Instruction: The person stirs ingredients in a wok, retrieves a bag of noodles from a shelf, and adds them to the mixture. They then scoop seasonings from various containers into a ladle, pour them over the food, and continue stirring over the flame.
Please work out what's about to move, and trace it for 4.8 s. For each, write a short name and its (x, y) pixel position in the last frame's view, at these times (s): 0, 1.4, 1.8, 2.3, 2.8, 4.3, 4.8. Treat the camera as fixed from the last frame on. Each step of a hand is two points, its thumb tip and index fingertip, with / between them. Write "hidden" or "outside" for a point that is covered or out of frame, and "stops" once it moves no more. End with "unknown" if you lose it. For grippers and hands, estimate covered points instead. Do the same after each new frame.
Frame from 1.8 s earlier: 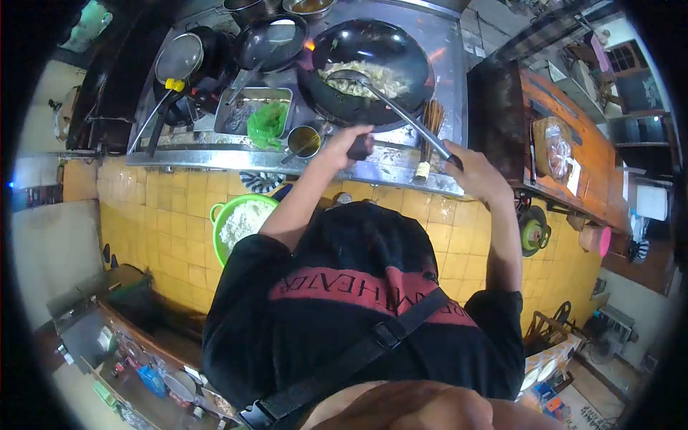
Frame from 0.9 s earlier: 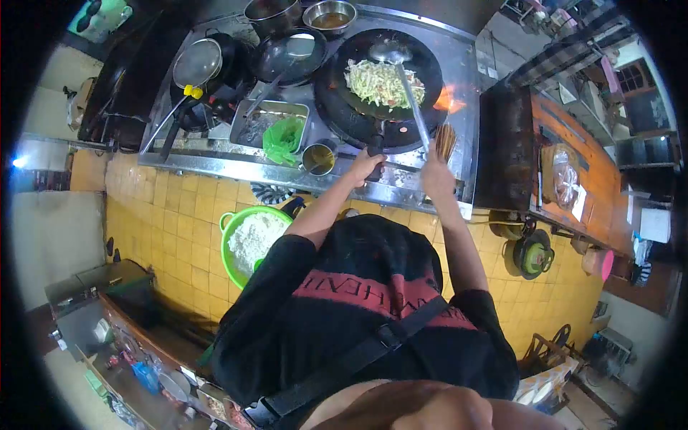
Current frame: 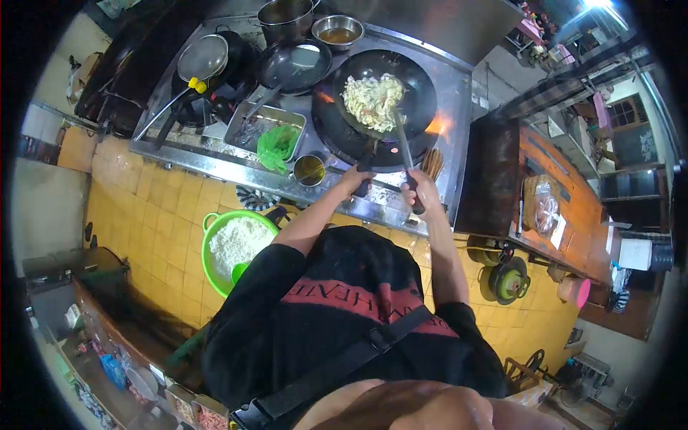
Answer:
long metal ladle: (402, 138) (404, 155) (398, 152) (397, 165) (410, 182) (480, 375) outside
black wok with handle: (384, 95) (389, 125) (378, 126) (385, 122) (429, 149) hidden hidden
left hand: (374, 172)/(372, 172) (391, 206)/(388, 211) (388, 206)/(384, 208) (381, 209)/(376, 215) (383, 186)/(376, 193) (454, 380)/(449, 377) (406, 429)/(408, 427)
right hand: (412, 168)/(404, 170) (427, 214)/(431, 199) (418, 217)/(424, 198) (418, 224)/(422, 207) (421, 228)/(423, 222) (423, 399)/(430, 400) outside

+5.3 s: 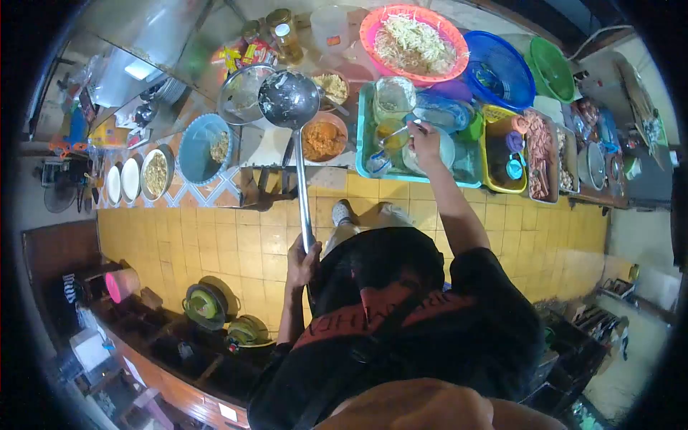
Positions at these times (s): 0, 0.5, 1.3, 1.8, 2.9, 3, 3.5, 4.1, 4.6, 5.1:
long metal ladle: (300, 177) (328, 187) (364, 242) (384, 245) (405, 224) (403, 225) (402, 218) (403, 221) (402, 220) (411, 217)
small metal spoon: (396, 132) (410, 129) (436, 153) (450, 163) hidden hidden (447, 159) (442, 151) (452, 162) (452, 150)
left hand: (318, 241)/(315, 245) (371, 236)/(371, 243) (411, 278)/(411, 284) (429, 282)/(427, 286) (446, 274)/(438, 281) (444, 274)/(436, 280) (442, 271)/(434, 279) (441, 272)/(433, 280) (440, 274)/(431, 281) (445, 277)/(435, 283)
right hand: (409, 120)/(408, 123) (416, 132)/(409, 127) (447, 151)/(440, 150) (461, 155)/(454, 156) (453, 141)/(449, 141) (454, 146)/(450, 147) (458, 151)/(452, 149) (449, 144)/(441, 140) (463, 153)/(458, 152) (472, 135)/(466, 134)

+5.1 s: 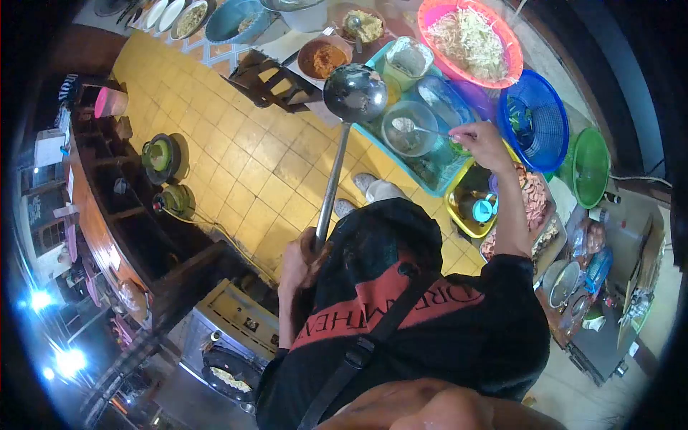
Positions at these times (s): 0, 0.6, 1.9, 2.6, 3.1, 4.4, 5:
long metal ladle: (338, 163) (334, 161) (334, 154) (350, 165) (346, 159) (342, 156) (359, 158)
small metal spoon: (419, 129) hidden (418, 147) (421, 104) (442, 93) (428, 123) (429, 104)
left hand: (329, 242)/(316, 241) (330, 240)/(319, 239) (329, 231)/(318, 235) (335, 244)/(321, 242) (338, 241)/(327, 240) (332, 235)/(320, 238) (341, 242)/(330, 237)
right hand: (455, 136)/(451, 132) (439, 143)/(435, 140) (440, 151)/(437, 147) (457, 110)/(450, 105) (476, 119)/(471, 104) (458, 130)/(454, 126) (457, 119)/(454, 111)

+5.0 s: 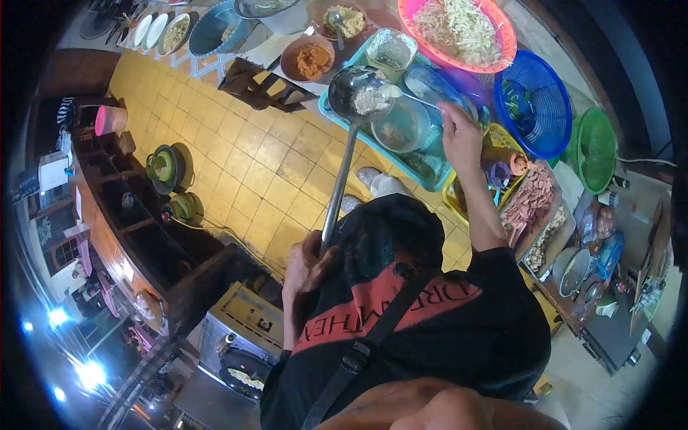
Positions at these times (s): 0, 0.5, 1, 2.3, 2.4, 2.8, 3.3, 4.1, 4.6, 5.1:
long metal ladle: (346, 161) (346, 159) (363, 163) (367, 165) (369, 165) (380, 167) (389, 187) (379, 203) (408, 191) (422, 183)
small metal spoon: (414, 99) (443, 94) (437, 99) (456, 94) (455, 106) hidden hidden hidden hidden hidden
sauce bottle with purple cap: (497, 173) (497, 173) (497, 173) (497, 173) (497, 173) (497, 173) (496, 159) (492, 141) (493, 164) (494, 182)
left hand: (333, 248)/(323, 243) (336, 248)/(325, 247) (343, 250)/(330, 246) (347, 245)/(333, 241) (346, 246)/(333, 242) (343, 245)/(332, 244) (345, 259)/(335, 249) (346, 269)/(340, 256) (361, 259)/(352, 246) (371, 246)/(365, 234)
right hand: (445, 111)/(441, 103) (458, 107)/(454, 100) (460, 104)/(456, 102) (475, 111)/(469, 104) (470, 120)/(467, 111) (469, 194)/(491, 188) (480, 159)/(508, 151) (461, 133)/(458, 118) (478, 167)/(510, 150) (503, 166)/(523, 148)

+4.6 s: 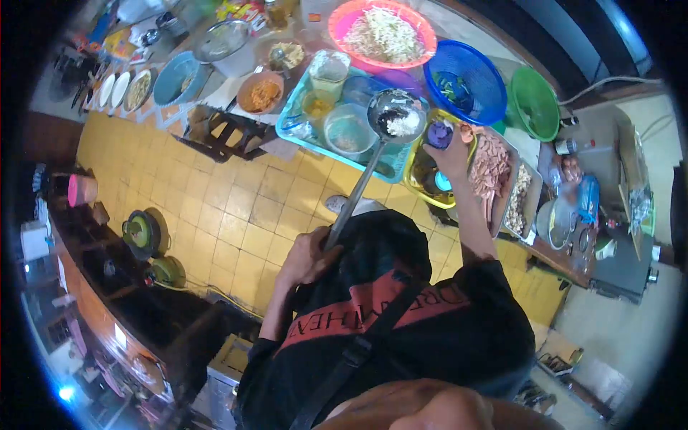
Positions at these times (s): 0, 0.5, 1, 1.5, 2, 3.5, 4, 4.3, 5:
long metal ladle: (368, 172) (378, 162) (381, 164) (378, 180) (369, 195) (399, 199) (418, 147) (453, 131) (244, 269)
sauce bottle with purple cap: (440, 137) (447, 155) stops
sauce bottle with orange cap: (466, 134) (462, 134) (462, 105) (460, 102) (455, 119) (493, 135) (485, 127) (496, 140) (463, 176)
left hand: (341, 246)/(330, 239) (348, 229)/(340, 223) (354, 231)/(345, 223) (351, 251)/(341, 241) (338, 268)/(329, 259) (365, 269)/(353, 261) (404, 222)/(396, 226) (444, 207)/(433, 214) (288, 301)/(288, 298)
right hand: (426, 143)/(450, 118) (453, 142)/(465, 121) (463, 122)/(448, 91) (458, 122)/(434, 105) (448, 129)/(433, 114) (485, 133)/(475, 122) (462, 135)/(478, 113) (473, 152)/(483, 132) (322, 332)/(315, 323)

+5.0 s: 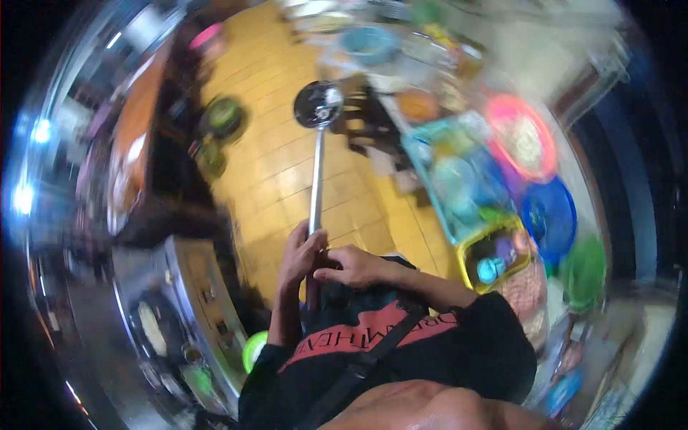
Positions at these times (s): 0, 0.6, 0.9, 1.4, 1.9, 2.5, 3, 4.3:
long metal ladle: (317, 177) (141, 269) (117, 307) (116, 376) (137, 406) (147, 406) (148, 407) (110, 346)
left hand: (321, 230)/(321, 231) (164, 270)/(172, 271) (176, 329)/(180, 327) (196, 378)/(200, 375) (225, 377)/(230, 374) (229, 353)/(234, 348) (243, 342)/(247, 337) (224, 346)/(227, 342)
right hand: (320, 276)/(318, 268) (170, 274)/(166, 272) (131, 294)/(131, 294) (116, 362)/(118, 364) (133, 401)/(131, 397) (146, 406)/(145, 404) (148, 407)/(147, 406) (105, 325)/(109, 330)

